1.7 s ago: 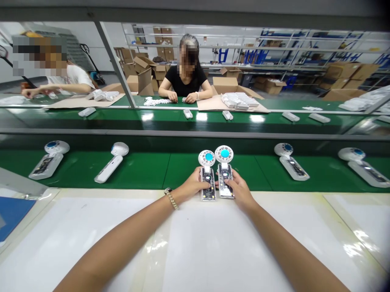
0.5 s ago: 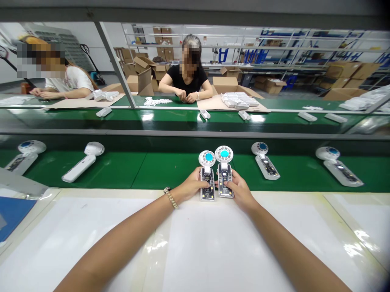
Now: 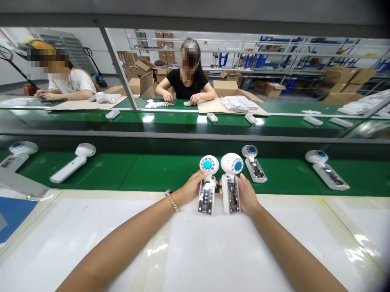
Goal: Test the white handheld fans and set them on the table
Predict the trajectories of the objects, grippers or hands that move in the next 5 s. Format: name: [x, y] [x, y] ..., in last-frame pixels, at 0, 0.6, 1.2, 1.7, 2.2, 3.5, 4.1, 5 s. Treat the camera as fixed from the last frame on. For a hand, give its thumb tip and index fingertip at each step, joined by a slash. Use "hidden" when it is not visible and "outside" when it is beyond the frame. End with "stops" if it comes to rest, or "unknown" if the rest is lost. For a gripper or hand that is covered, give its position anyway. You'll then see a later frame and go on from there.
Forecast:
white handheld fan: [207, 184] [188, 170] [41, 166] stops
white handheld fan: [232, 183] hidden [255, 171] [65, 169] stops
white handheld fan: [253, 164] [253, 164] [253, 164] [253, 164] [253, 164] [182, 145] [208, 173] [207, 178]
white handheld fan: [326, 170] [326, 170] [326, 170] [326, 170] [326, 170] [267, 158] [242, 181] [232, 187]
left hand: [210, 173]/[213, 175] [194, 164]/[183, 157] [207, 184]/[215, 180] [203, 177]/[210, 174] [200, 173]/[201, 168] [194, 162]/[177, 149] [214, 176]/[210, 175] [212, 182]/[206, 173]
right hand: [239, 173]/[225, 178] [298, 164]/[270, 172] [257, 169]/[255, 166] [264, 170]/[264, 167] [263, 171]/[264, 162] [252, 168]/[256, 165] [234, 175]/[233, 171] [227, 183]/[226, 174]

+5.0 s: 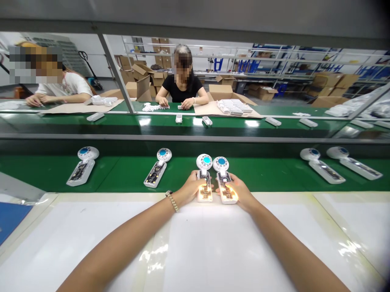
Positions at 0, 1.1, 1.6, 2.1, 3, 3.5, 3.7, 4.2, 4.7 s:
white handheld fan: [205, 178] [205, 178] [206, 178] [206, 178] [206, 178] [199, 192] [198, 189] [186, 168] [155, 169]
white handheld fan: [225, 179] [225, 179] [225, 179] [226, 179] [228, 179] [246, 192] [263, 187] [268, 168] [223, 169]
left hand: [209, 182]/[204, 174] [208, 185]/[205, 174] [209, 186]/[205, 173] [209, 187]/[205, 174] [210, 187]/[206, 174] [201, 166]/[209, 180] [196, 162]/[205, 176] [186, 162]/[180, 152] [200, 175]/[204, 172]
right hand: [223, 183]/[222, 174] [224, 182]/[223, 173] [223, 183]/[223, 174] [223, 185]/[223, 173] [224, 185]/[223, 173] [247, 167]/[231, 183] [269, 163]/[251, 178] [253, 166]/[258, 163] [269, 167]/[274, 162]

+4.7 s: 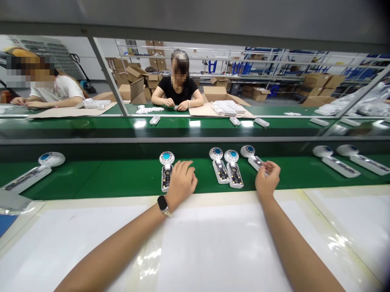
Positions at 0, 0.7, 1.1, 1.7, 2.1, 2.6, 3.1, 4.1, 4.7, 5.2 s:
white handheld fan: [219, 165] [219, 165] [194, 166] [182, 163] [170, 162] [196, 167] [197, 181] stops
white handheld fan: [253, 159] [241, 162] [237, 162] [263, 155] [255, 161] [236, 171] [220, 177] [219, 178] stops
left hand: [193, 177]/[198, 173] [194, 176]/[195, 175] [193, 175]/[191, 173] [187, 173]/[179, 164] [174, 163]/[166, 161] [202, 177]/[198, 169] [201, 185]/[198, 174] [202, 187]/[201, 176] [202, 189]/[200, 176] [202, 190]/[201, 176]
right hand: [261, 167]/[265, 161] [243, 170]/[251, 169] [238, 170]/[242, 174] [253, 164]/[253, 162] [245, 166]/[247, 163] [235, 172]/[232, 167] [219, 182]/[219, 172] [217, 180]/[217, 173] [217, 184]/[218, 172] [217, 186]/[217, 171]

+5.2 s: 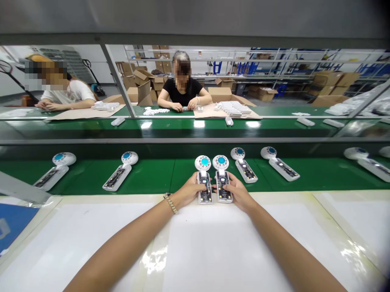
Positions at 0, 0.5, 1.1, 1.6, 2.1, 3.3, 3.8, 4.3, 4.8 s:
white handheld fan: [204, 178] [205, 178] [204, 179] [194, 183] [167, 165] [39, 174] stops
white handheld fan: [222, 178] [223, 179] [223, 179] [247, 188] [269, 169] [140, 172] stops
white handheld fan: [243, 165] [243, 165] [243, 165] [243, 165] [243, 165] [173, 162] [172, 159] [170, 157] [192, 170]
white handheld fan: [279, 163] [279, 163] [279, 163] [279, 163] [279, 163] [268, 162] [257, 162] [242, 166] [223, 173]
left hand: [208, 189]/[206, 175] [208, 190]/[207, 175] [209, 190]/[208, 175] [190, 164]/[203, 177] [172, 159]/[168, 160] [185, 168]/[182, 159] [180, 167]/[172, 158] [186, 164]/[182, 156] [198, 177]/[198, 167]
right hand: [222, 186]/[222, 171] [222, 187]/[222, 171] [222, 187]/[222, 171] [263, 165]/[243, 177] [261, 167]/[271, 164] [249, 168]/[255, 167] [258, 164]/[249, 169] [240, 169]/[241, 167] [227, 181]/[224, 171]

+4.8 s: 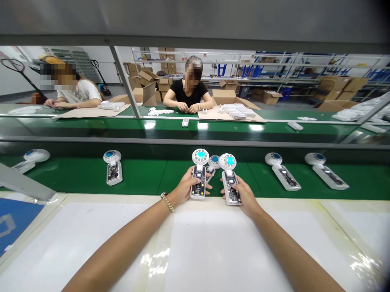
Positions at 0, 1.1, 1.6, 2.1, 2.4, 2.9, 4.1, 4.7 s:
white handheld fan: [199, 174] hidden [196, 188] [196, 185] [200, 180] [203, 179] [211, 184] [204, 181]
white handheld fan: [230, 178] hidden hidden [224, 185] [225, 183] [227, 183] [236, 189] [255, 174]

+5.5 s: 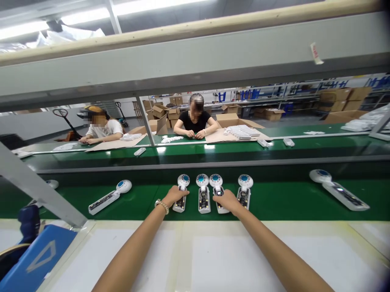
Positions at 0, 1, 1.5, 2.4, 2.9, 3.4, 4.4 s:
white handheld fan: [182, 193] [208, 210] [209, 211] [212, 214] [213, 216] [212, 215] [197, 227]
white handheld fan: [218, 193] [238, 201] [239, 199] [237, 201] [238, 201] [238, 202] [251, 212]
left hand: [190, 191]/[182, 190] [213, 222]/[212, 209] [215, 220]/[213, 209] [218, 231]/[217, 211] [217, 231]/[219, 213] [217, 230]/[217, 212] [199, 197]/[208, 222]
right hand: [213, 198]/[216, 196] [246, 210]/[245, 197] [245, 208]/[245, 197] [245, 214]/[241, 198] [244, 212]/[243, 199] [244, 212]/[243, 198] [265, 196]/[249, 208]

